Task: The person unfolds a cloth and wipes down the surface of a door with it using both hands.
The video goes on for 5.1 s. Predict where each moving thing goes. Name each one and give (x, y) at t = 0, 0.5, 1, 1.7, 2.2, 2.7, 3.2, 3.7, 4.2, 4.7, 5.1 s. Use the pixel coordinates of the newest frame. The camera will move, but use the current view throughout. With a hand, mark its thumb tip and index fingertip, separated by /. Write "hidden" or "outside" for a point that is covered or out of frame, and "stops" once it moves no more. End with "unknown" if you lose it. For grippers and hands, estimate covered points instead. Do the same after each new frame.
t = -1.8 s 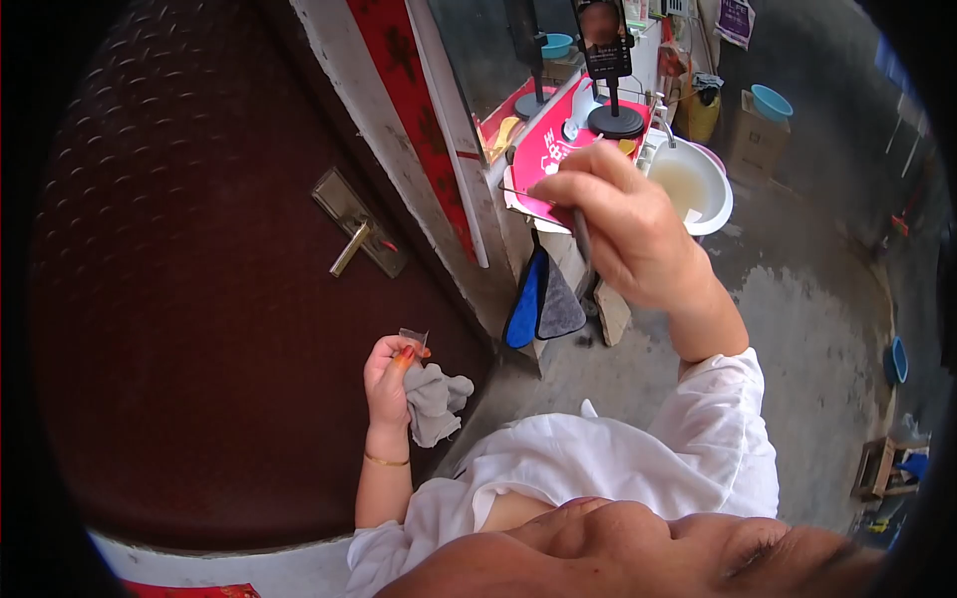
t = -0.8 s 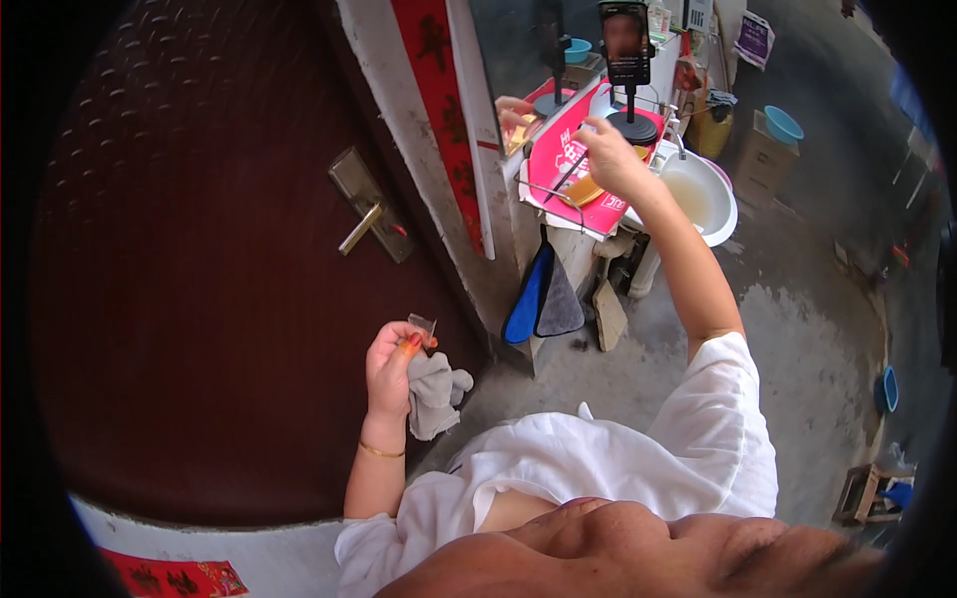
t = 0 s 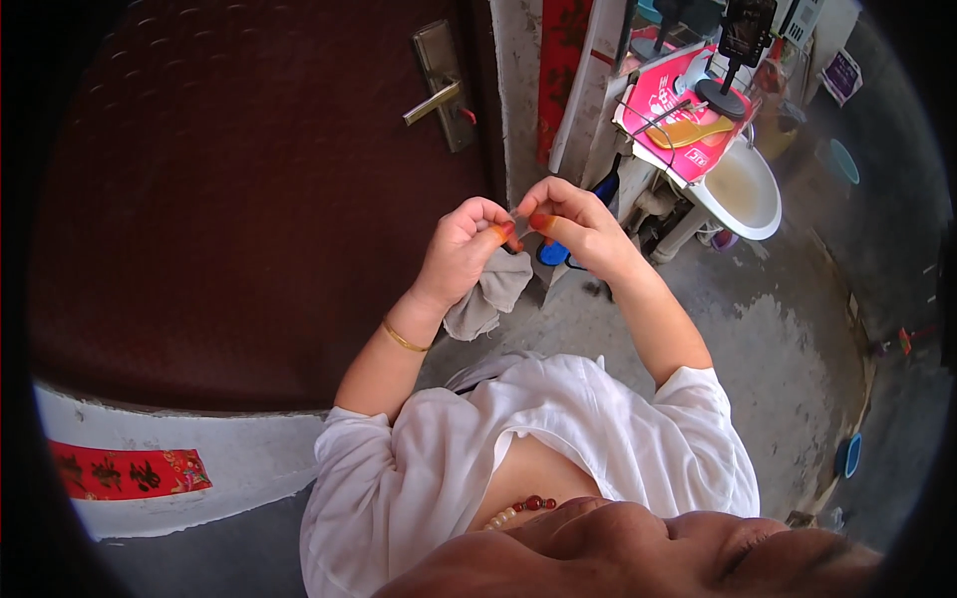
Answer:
gray cloth: (490, 293) (481, 299) (477, 301) (486, 301) (487, 299) (483, 302) (486, 302) (487, 306) (492, 313) (502, 319) (513, 318)
small clear plastic piece: (520, 224) (513, 237) (510, 236) (512, 245) (515, 242) (509, 247) (509, 242) (509, 246) (513, 251) (527, 255) (539, 259)
left hand: (505, 225)/(510, 222) (498, 236)/(501, 234) (490, 229)/(508, 231) (502, 243)/(508, 244) (502, 240)/(509, 240) (495, 243)/(505, 243) (498, 241)/(504, 243) (499, 247)/(508, 244) (504, 249)/(511, 251) (517, 258)/(522, 259) (528, 263)/(536, 261)
right hand: (541, 228)/(526, 215) (531, 233)/(518, 225) (525, 232)/(512, 235) (524, 241)/(521, 236) (529, 244)/(522, 237) (527, 249)/(517, 245) (519, 249)/(518, 242) (520, 248)/(518, 242) (523, 251)/(521, 249) (541, 258)/(536, 247) (553, 262)/(547, 252)

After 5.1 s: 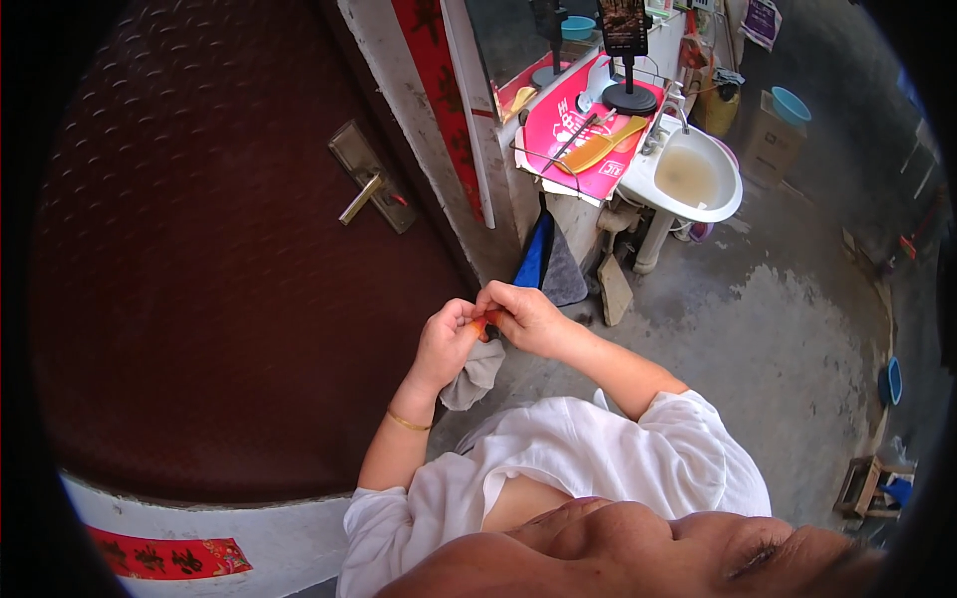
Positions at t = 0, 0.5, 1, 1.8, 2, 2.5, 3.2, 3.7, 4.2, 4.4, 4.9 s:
gray cloth: (476, 374) (484, 355) (466, 350) (414, 418) (403, 432) (399, 434) (427, 429) (398, 445) (403, 440) (406, 439) (406, 467)
small clear plastic piece: (483, 315) (484, 295) (425, 295) (321, 467) (339, 509) hidden hidden hidden hidden hidden hidden
left hand: (477, 321)/(483, 317) (475, 304)/(479, 304) (426, 311)/(429, 308) (325, 473)/(322, 468) (339, 510)/(337, 506) (388, 539)/(388, 539) (439, 536)/(443, 539) outside (385, 576)/(385, 580) (384, 571)/(385, 575) (374, 494)/(371, 482)
right hand: (496, 315)/(485, 309) (507, 290)/(500, 281) (467, 358)/(451, 345) (419, 410)/(407, 403) (408, 425)/(398, 419) (410, 425)/(402, 418) (432, 410)/(426, 404) (403, 438)/(400, 431) (408, 435)/(404, 426) (409, 436)/(409, 428) (415, 454)/(395, 446)

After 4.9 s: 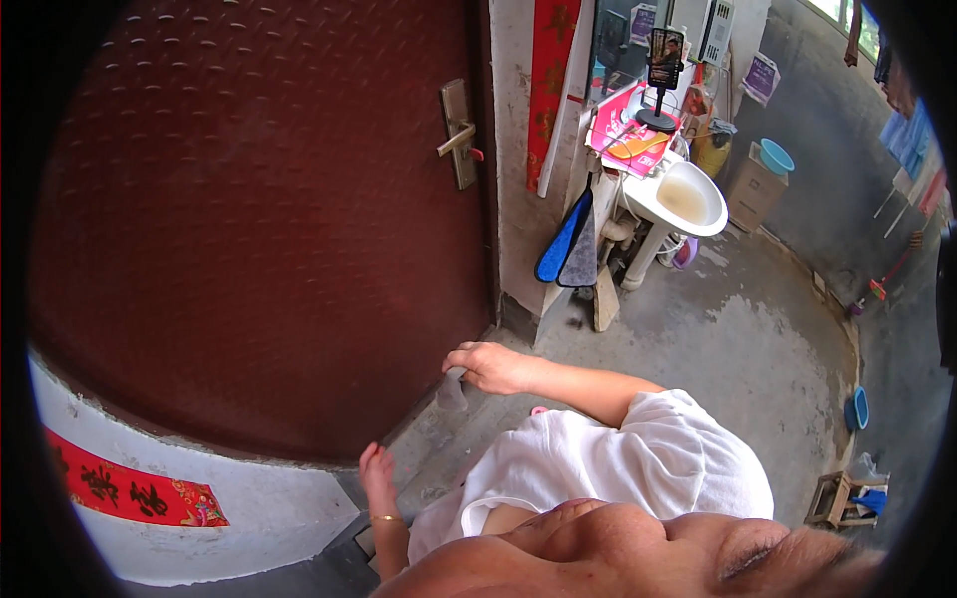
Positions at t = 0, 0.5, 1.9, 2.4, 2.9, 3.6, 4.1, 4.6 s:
gray cloth: (453, 390) (466, 396) (523, 262) (497, 274) (468, 301) (485, 275) (485, 266) (485, 262)
left hand: (377, 454)/(374, 443) (452, 394)/(449, 371) (504, 248)/(504, 241) (467, 254)/(472, 247) (442, 272)/(445, 269) (469, 288)/(469, 270) (466, 310)/(469, 297) (449, 313)/(451, 308)
right hand: (466, 375)/(445, 367) (464, 366)/(441, 358) (525, 244)/(518, 234) (498, 248)/(489, 234) (464, 270)/(463, 264) (467, 223)/(468, 222) (482, 209)/(484, 206) (491, 204)/(491, 199)

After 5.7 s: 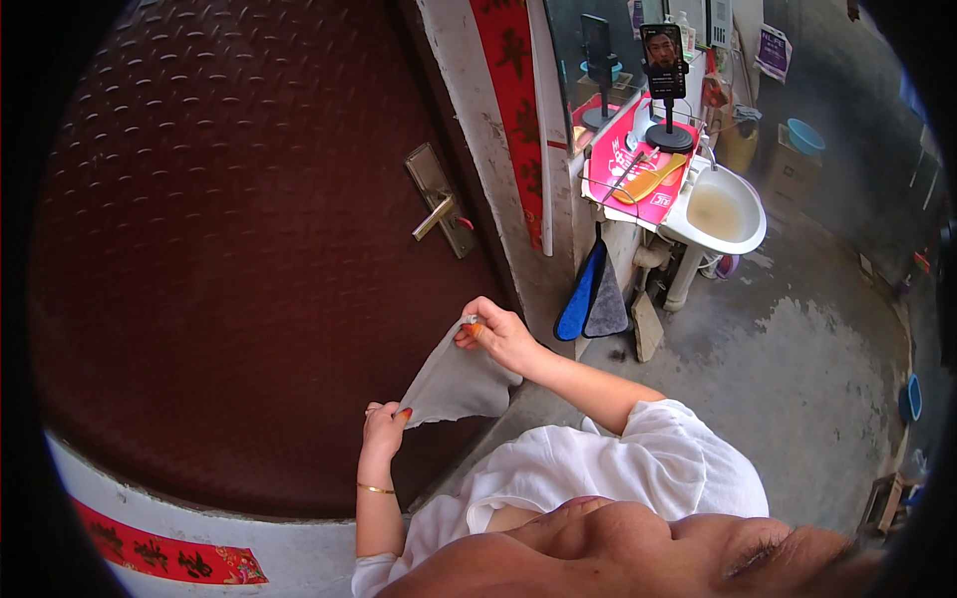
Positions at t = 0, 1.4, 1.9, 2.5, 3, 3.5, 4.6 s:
gray cloth: (461, 380) (249, 190) (226, 105) (227, 72) (275, 150) (315, 211) (278, 41)
left hand: (407, 414)/(401, 414) (204, 221)/(192, 216) (210, 94)/(199, 57) (211, 52)/(205, 18) (272, 147)/(265, 102) (309, 222)/(295, 191) (273, 20)/outside
right hand: (468, 325)/(464, 323) (293, 125)/(290, 91) (217, 86)/(237, 30) (218, 44)/outside (278, 131)/(291, 74) (349, 193)/(353, 162) outside

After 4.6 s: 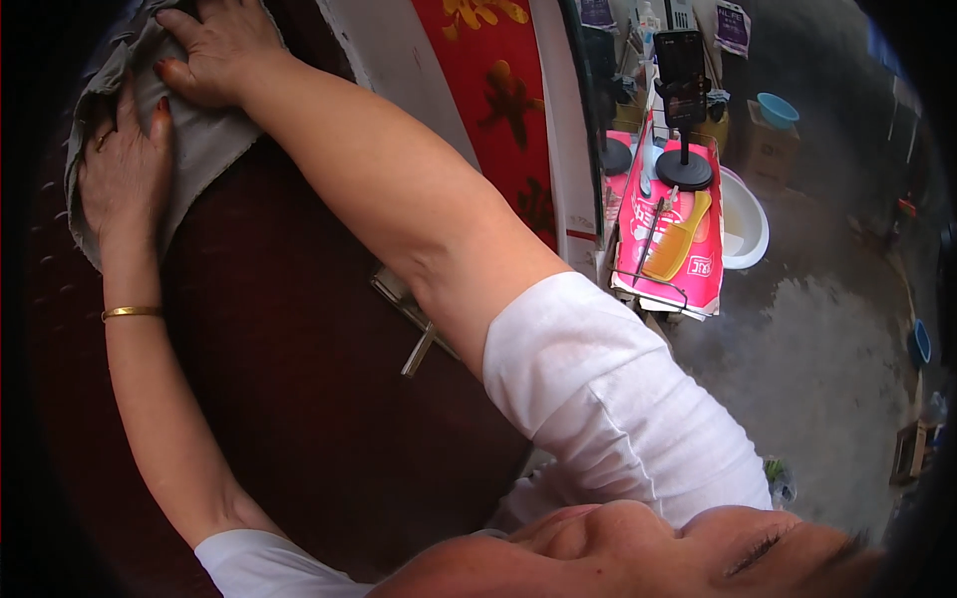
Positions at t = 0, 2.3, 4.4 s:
gray cloth: (167, 132) (112, 329) (112, 456)
left hand: (154, 103)/(130, 66) (80, 326)/(49, 296) unknown
right hand: (168, 54)/(161, 7) (78, 311)/(57, 232) (98, 463)/(66, 424)

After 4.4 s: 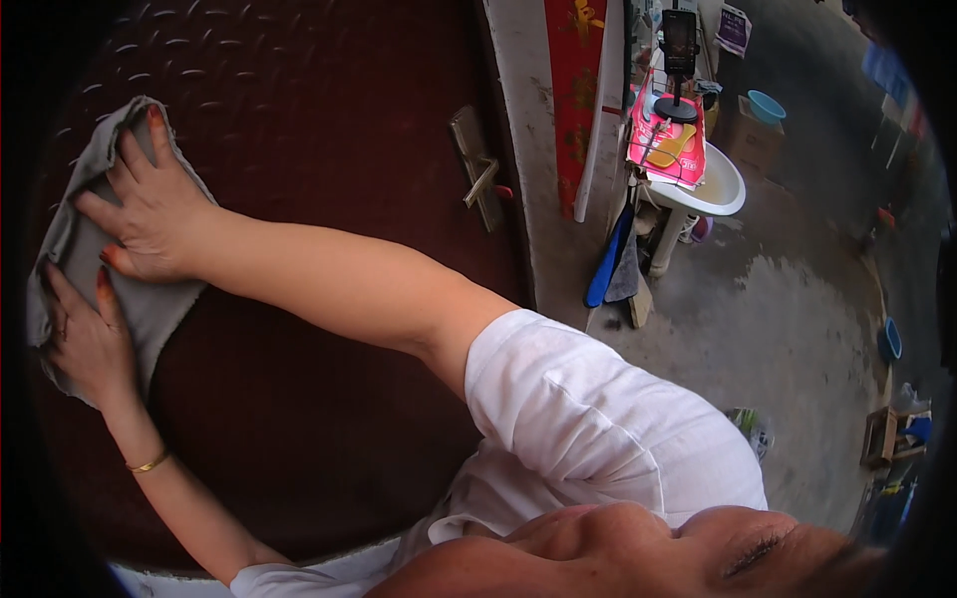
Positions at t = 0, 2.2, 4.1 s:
gray cloth: (124, 262) (90, 346) (88, 396)
right hand: (104, 261)/(85, 201) (71, 351)/(49, 286) unknown

